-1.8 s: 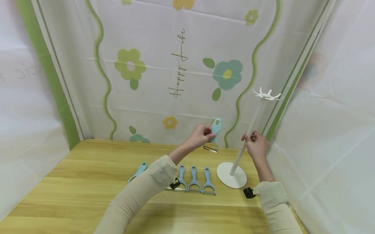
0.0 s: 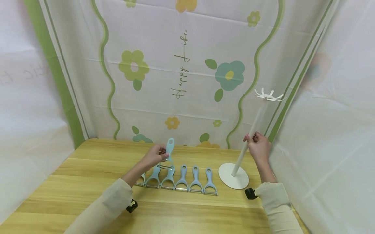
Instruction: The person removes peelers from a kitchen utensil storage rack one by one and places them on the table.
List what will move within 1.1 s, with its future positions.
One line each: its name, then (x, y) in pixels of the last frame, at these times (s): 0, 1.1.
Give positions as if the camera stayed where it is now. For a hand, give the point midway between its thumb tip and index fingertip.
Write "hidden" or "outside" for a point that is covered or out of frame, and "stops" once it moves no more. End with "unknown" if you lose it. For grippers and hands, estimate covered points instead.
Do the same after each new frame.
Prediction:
light blue peeler: (168, 153) (132, 162)
left hand: (168, 156) (132, 163)

